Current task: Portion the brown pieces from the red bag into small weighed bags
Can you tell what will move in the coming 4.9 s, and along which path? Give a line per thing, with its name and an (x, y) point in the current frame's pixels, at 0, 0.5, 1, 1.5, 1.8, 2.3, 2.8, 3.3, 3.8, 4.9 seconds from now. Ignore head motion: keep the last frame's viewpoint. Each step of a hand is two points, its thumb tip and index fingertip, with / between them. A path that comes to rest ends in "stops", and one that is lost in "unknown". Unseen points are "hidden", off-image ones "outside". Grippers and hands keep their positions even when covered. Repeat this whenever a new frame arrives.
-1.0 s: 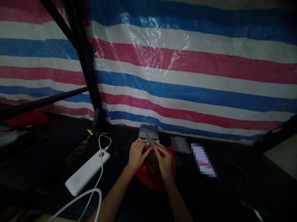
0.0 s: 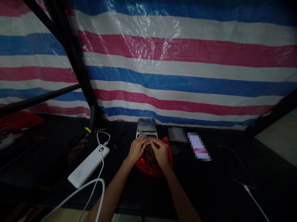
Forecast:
small clear zip bag: (143, 135) (151, 137) (149, 138) (150, 142) (150, 141) (141, 136) (144, 141) (144, 140) (143, 141) (145, 126)
small clear scoop cup: (175, 149) (175, 149) (175, 149) (175, 149) (175, 149) (176, 149) (165, 134) (150, 137) (148, 139) hidden
left hand: (149, 142)/(152, 143) (148, 144)/(147, 146) (145, 143)/(145, 141) (153, 147)/(151, 136) (152, 146)/(149, 135) (147, 139)/(143, 131) (152, 146)/(148, 136) (150, 144)/(148, 136) (151, 146)/(148, 137) (138, 147)/(133, 147)
right hand: (152, 141)/(148, 139) (155, 141)/(153, 140) (154, 140)/(154, 139) (153, 140)/(151, 139) (157, 139)/(154, 136) (174, 153)/(174, 145) (163, 138)/(163, 131) (152, 138)/(146, 135) (150, 141)/(144, 138) (157, 145)/(153, 144)

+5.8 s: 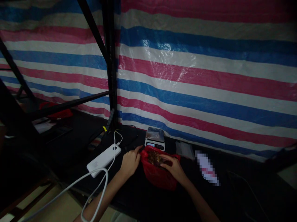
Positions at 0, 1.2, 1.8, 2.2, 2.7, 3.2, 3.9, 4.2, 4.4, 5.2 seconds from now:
red plastic bag of brown pieces: (159, 168) (160, 167) (160, 167) (160, 167) (160, 167) (160, 172) (163, 177) (161, 176) stops
small clear scoop cup: (160, 160) (167, 132) (162, 129) (167, 137) hidden hidden (160, 165) (167, 162) (170, 163) (175, 145)
left hand: (138, 152)/(140, 145) (161, 136)/(162, 131) (162, 134)/(163, 131) (162, 136)/(162, 130) (158, 147)/(151, 141) (148, 165)/(148, 159) (149, 161)/(149, 158) (145, 162)/(143, 158) (142, 151)/(138, 144) (163, 138)/(163, 130)
right hand: (161, 165)/(159, 156) (165, 133)/(164, 128) (164, 129)/(161, 127) (169, 140)/(165, 134) (166, 156)/(162, 153) (158, 159)/(154, 157) (159, 168)/(156, 159) (166, 166)/(164, 156) (169, 167)/(167, 157) (175, 148)/(173, 141)

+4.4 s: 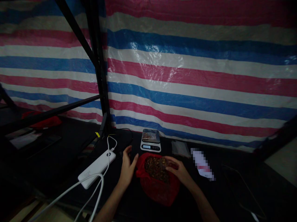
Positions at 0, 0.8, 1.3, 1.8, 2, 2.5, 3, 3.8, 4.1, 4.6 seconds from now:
small clear scoop cup: (166, 163) (170, 145) (162, 130) (159, 130) (161, 130) (171, 154) (166, 155) (171, 155) stops
left hand: (137, 155)/(133, 147) (158, 138)/(159, 130) (159, 135)/(160, 129) (159, 136)/(160, 132) (158, 135)/(159, 129) (156, 136)/(156, 131) (157, 138)/(157, 131) (156, 136)/(156, 129) (154, 135)/(154, 128) (146, 160)/(148, 152)
right hand: (166, 168)/(163, 158) (170, 148)/(168, 140) (163, 132)/(161, 127) (160, 130)/(158, 130) (163, 131)/(159, 129) (171, 156)/(170, 147) (164, 155)/(163, 155) (169, 134)/(166, 133) (178, 151)/(175, 149) (171, 158)/(172, 149)

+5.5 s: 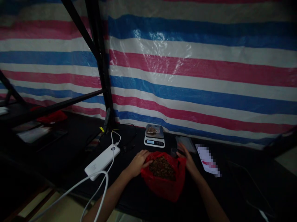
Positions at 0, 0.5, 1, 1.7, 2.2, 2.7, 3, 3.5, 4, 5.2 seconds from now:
small clear zip bag: (154, 131) (154, 130) (148, 139) (154, 138) (155, 142) (157, 144) stops
left hand: (153, 161)/(154, 155) (147, 152)/(149, 152) (144, 149)/(148, 145) (153, 136)/(151, 133) (153, 137)/(153, 139) (152, 138)/(153, 139) (152, 138)/(153, 140) (154, 138)/(154, 139) (153, 138)/(154, 139) (157, 140)/(157, 141)
right hand: (178, 152)/(180, 143) (160, 132)/(159, 131) (156, 141)/(154, 141) (161, 139)/(161, 135) (162, 142)/(161, 141) stops

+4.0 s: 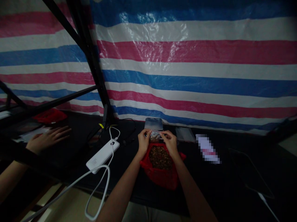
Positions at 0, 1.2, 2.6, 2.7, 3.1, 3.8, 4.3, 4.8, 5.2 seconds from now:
small clear zip bag: (155, 136) (157, 137) (158, 138) (158, 136) (128, 127) (128, 129) stops
small clear zip bag: hidden hidden hidden hidden (185, 134) (167, 126) (153, 131) (154, 133) (155, 133)
left hand: (151, 131)/(152, 131) (155, 133)/(155, 134) (156, 134)/(156, 135) (155, 134)/(155, 136) (131, 127)/(131, 127) (155, 136)/(154, 137) (159, 139)/(157, 139) (157, 139)/(160, 139) (159, 140)/(159, 141)
right hand: (161, 133)/(160, 134) (160, 134)/(159, 134) (161, 133)/(160, 135) (165, 132)/(163, 133) (193, 142)/(189, 136) (172, 133)/(170, 130) (159, 136)/(158, 133) (159, 138)/(158, 136) (160, 139)/(159, 138)

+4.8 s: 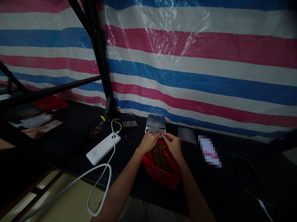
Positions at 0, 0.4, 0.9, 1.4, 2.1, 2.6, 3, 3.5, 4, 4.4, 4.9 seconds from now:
small clear scoop cup: (177, 143) (177, 143) (177, 143) (177, 143) (177, 143) (177, 143) (177, 143) (184, 143) (173, 149) (162, 155) (162, 157)
small clear zip bag: (157, 131) (158, 131) (159, 132) (162, 137) (156, 132) (155, 132) (155, 132) (154, 132) (149, 136) (137, 166) (139, 162)
left hand: (159, 137)/(163, 137) (162, 138)/(161, 139) (160, 135)/(157, 136) (164, 141)/(167, 132) (162, 136)/(159, 126) (160, 135)/(158, 126) (161, 137)/(158, 126) (160, 136)/(157, 126) (154, 139)/(153, 132) (143, 167)/(145, 168) (144, 162)/(147, 161)
right hand: (162, 136)/(161, 134) (163, 137)/(161, 137) (164, 135)/(163, 136) (166, 135)/(164, 135) (168, 144)/(165, 140) (170, 158)/(166, 151) (194, 155)/(190, 151) (182, 144)/(182, 139) (172, 154)/(167, 152) (165, 158)/(162, 158) (161, 160)/(156, 154)

